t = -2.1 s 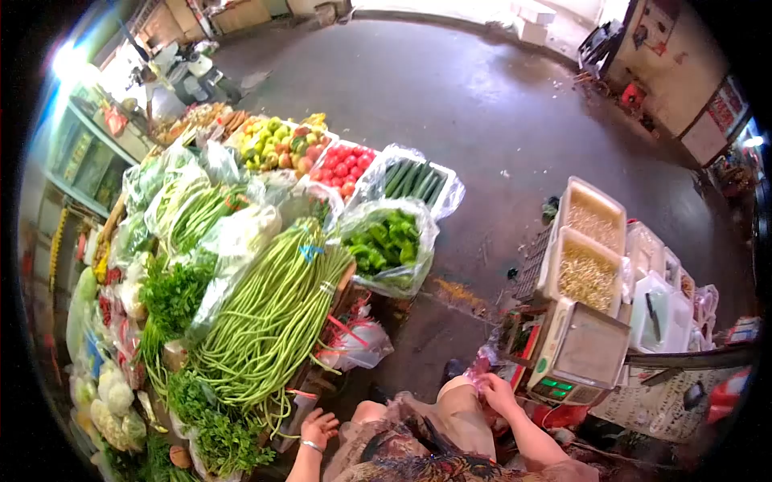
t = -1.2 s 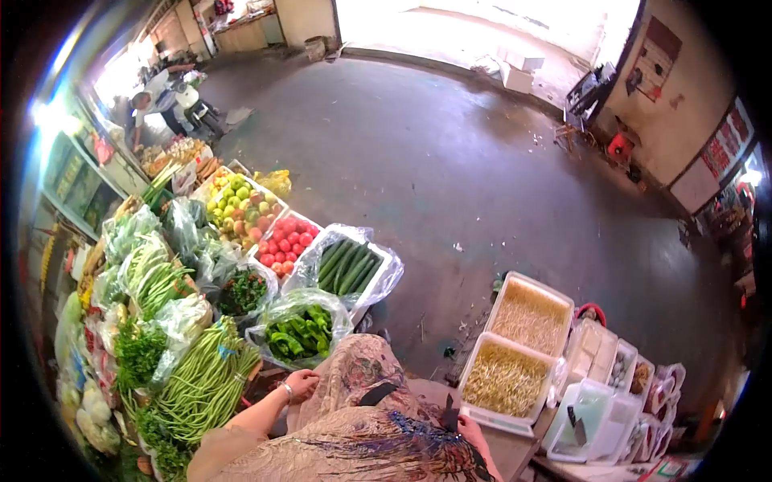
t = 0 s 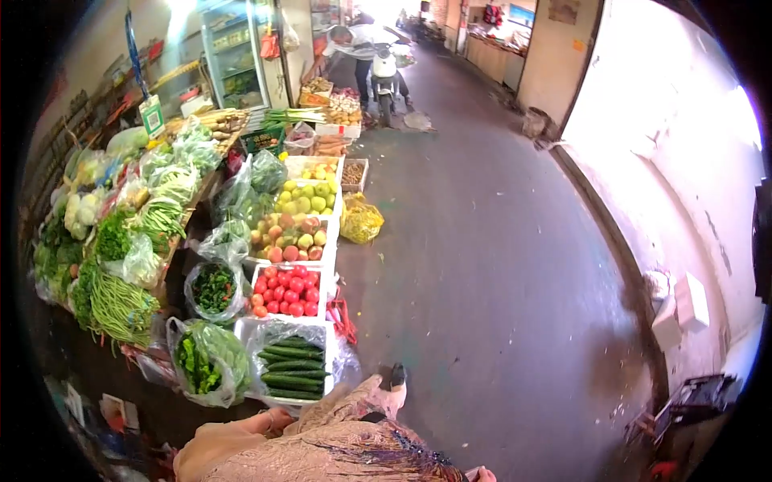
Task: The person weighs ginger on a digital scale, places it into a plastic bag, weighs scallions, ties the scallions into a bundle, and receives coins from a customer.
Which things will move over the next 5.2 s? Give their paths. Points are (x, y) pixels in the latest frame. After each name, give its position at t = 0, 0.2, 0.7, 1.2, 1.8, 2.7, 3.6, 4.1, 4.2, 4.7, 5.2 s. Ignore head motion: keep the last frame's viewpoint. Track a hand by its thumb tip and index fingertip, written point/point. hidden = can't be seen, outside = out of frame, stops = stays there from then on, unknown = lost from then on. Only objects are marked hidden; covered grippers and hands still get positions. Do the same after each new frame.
left hand: (294, 421)/(293, 424) (330, 393)/(333, 396) (344, 295)/(340, 296) (388, 260)/(383, 262) (376, 154)/(374, 157) (375, 116)/(374, 120) (371, 110)/(370, 113) (353, 92)/(352, 95) (348, 91)/(347, 94) (361, 105)/(360, 107) (365, 92)/(363, 96)
right hand: (478, 468)/(472, 470) (475, 402)/(470, 405) (502, 323)/(500, 326) (511, 193)/(511, 195) (471, 170)/(472, 172) (434, 113)/(434, 116) (409, 93)/(409, 95) (392, 94)/(392, 97) (387, 92)/(387, 94) (363, 75)/(363, 79) (353, 73)/(353, 78)

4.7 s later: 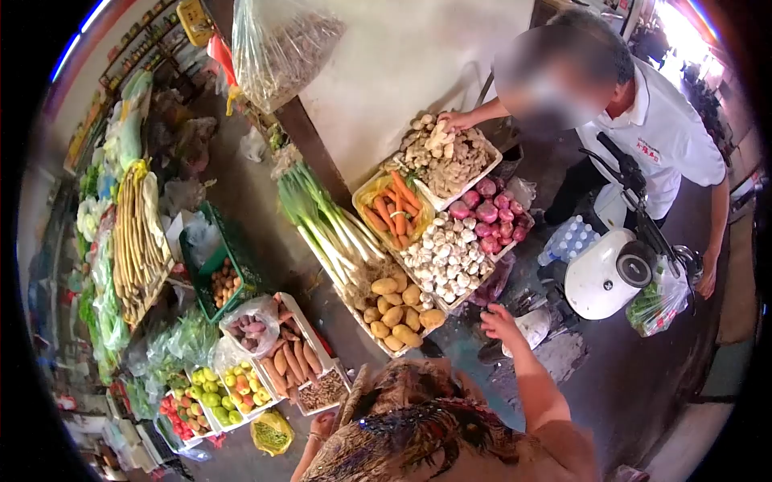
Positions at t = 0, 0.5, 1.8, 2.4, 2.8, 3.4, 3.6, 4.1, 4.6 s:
left hand: (332, 417)/(334, 412) (349, 423)/(349, 415) (359, 426)/(357, 421) stops
right hand: (483, 315)/(488, 308) (473, 279)/(473, 276) (512, 190)/(509, 188) (510, 191)/(504, 189) (501, 213)/(492, 213) (488, 273)/(482, 276) (490, 273)/(485, 274) (510, 211)/(509, 210) (506, 207)/(516, 206)

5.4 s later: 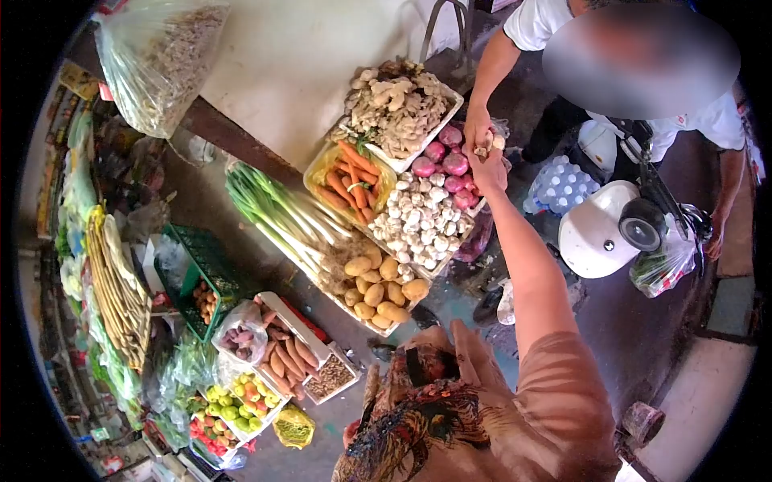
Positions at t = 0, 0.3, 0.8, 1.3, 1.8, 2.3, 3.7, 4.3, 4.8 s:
small knobby ginger piece: (491, 145) (484, 158) (427, 255) (363, 301) (351, 328) (361, 328) (462, 231) (421, 310) (400, 312)
small ginger fragment: hidden hidden hidden (381, 286) (385, 219) hidden hidden hidden hidden
left hand: (362, 421)/(361, 415) (362, 423)/(361, 417) (347, 389)/(343, 380) (388, 306)/(364, 292) (366, 335)/(353, 320) (372, 339)/(352, 324) (400, 308)/(400, 293) (341, 129)/(340, 125) (359, 124)/(349, 113)
right hand: (470, 152)/(492, 156) (486, 160)/(494, 163) (449, 251)/(442, 250) (388, 292)/(391, 293) (394, 207)/(389, 213) (391, 308)/(387, 303) (473, 219)/(457, 218) (425, 304)/(414, 307) (401, 312)/(396, 311)

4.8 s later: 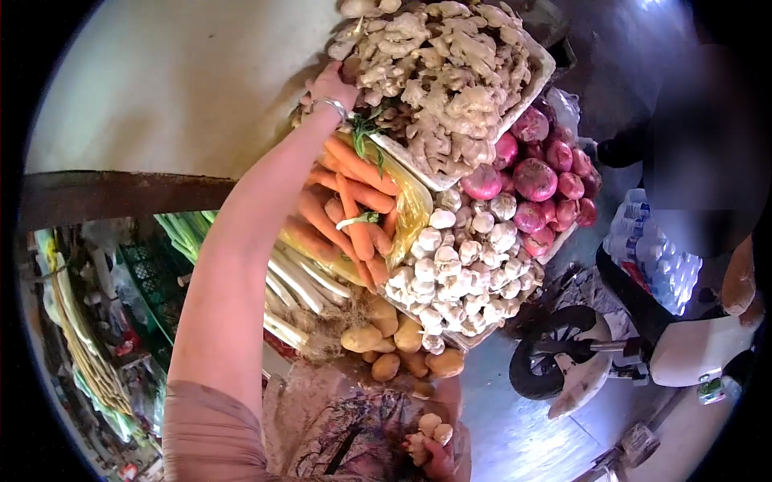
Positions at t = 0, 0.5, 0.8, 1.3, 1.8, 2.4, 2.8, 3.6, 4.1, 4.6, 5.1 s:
small knobby ginger piece: (428, 437) (433, 437) (436, 434) (448, 438) (511, 451) (617, 452) (613, 450) (617, 445) outside outside outside
large branched ginger piece: hidden hidden hidden hidden hidden (580, 461) (577, 460) (586, 457) (540, 467) (487, 478) (494, 478)
broad flat ginger piece: (349, 63) (346, 71) (303, 54) (311, 37) (583, 326) outside outside outside outside (373, 202) (367, 33)
left hand: (357, 89)/(337, 68) (348, 68)/(331, 58) (277, 75)/(271, 61) (230, 147)/(225, 103) (345, 465)/(322, 395) outside outside outside outside (299, 306)/(285, 264) (384, 288)/(331, 201)
right hand: (429, 440)/(421, 435) (433, 438)/(426, 427) (436, 437)/(429, 427) (450, 441)/(443, 431) (543, 446)/(539, 424) (625, 460)/(619, 441) (626, 455)/(621, 432) (622, 461)/(613, 428) outside/(577, 433) outside/(510, 451) outside/(510, 459)

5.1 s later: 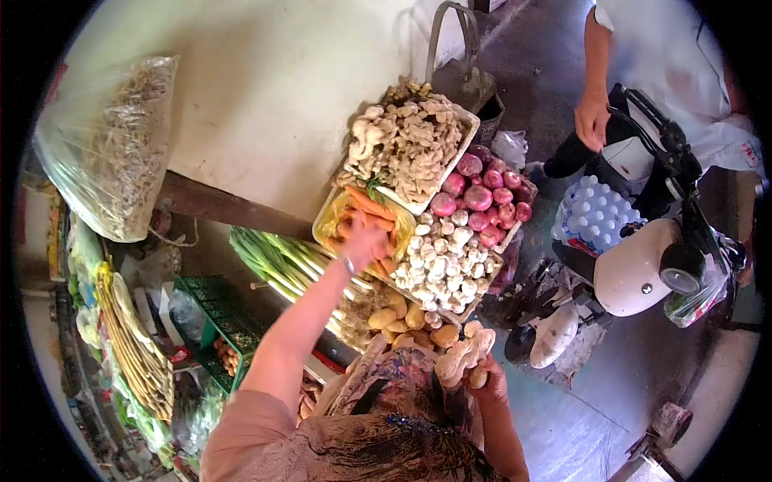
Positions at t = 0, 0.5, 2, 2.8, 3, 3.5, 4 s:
small knobby ginger piece: (478, 371) (522, 353) (380, 457) outside outside outside hidden
large branched ginger piece: (463, 354) (499, 336) (368, 457) outside outside outside outside
left hand: (384, 233)/(362, 210) (385, 369)/(382, 360) outside outside outside outside outside
right hand: (485, 362)/(473, 343) (520, 340)/(508, 315) (365, 459)/(364, 453) outside outside outside outside

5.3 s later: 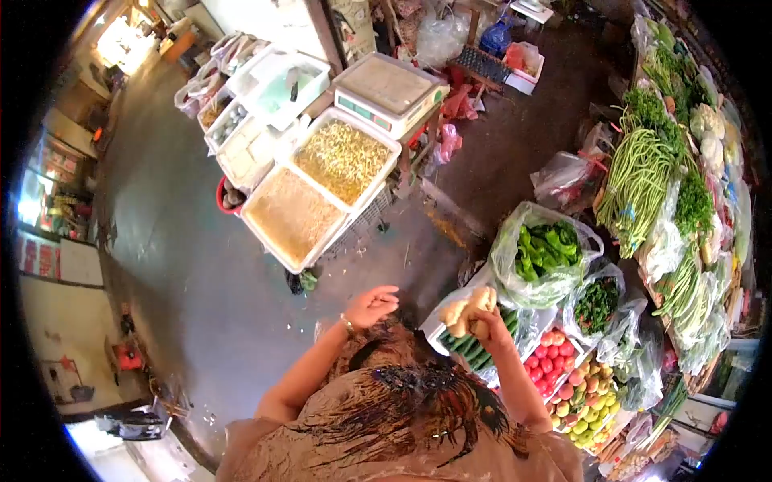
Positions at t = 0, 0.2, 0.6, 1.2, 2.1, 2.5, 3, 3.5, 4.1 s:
small knobby ginger piece: (478, 323) (424, 271) (411, 157) (391, 82) stops
large branched ginger piece: (467, 308) (432, 246) (421, 149) (385, 86) (382, 94) stops
left hand: (393, 305)/(395, 287) (420, 256)/(421, 226) (411, 146)/(419, 131) (385, 77)/(375, 77) (411, 105)/(391, 108) (425, 82)/(405, 90) (487, 81)/(473, 87) unknown
right hand: (476, 313)/(479, 299) (440, 254)/(445, 237) (428, 142)/(433, 136) (525, 133)/(521, 135) (528, 64)/(524, 70) (488, 42)/(483, 47) (456, 32)/(441, 33) (428, 60)/(409, 60) (425, 62)/(405, 64)

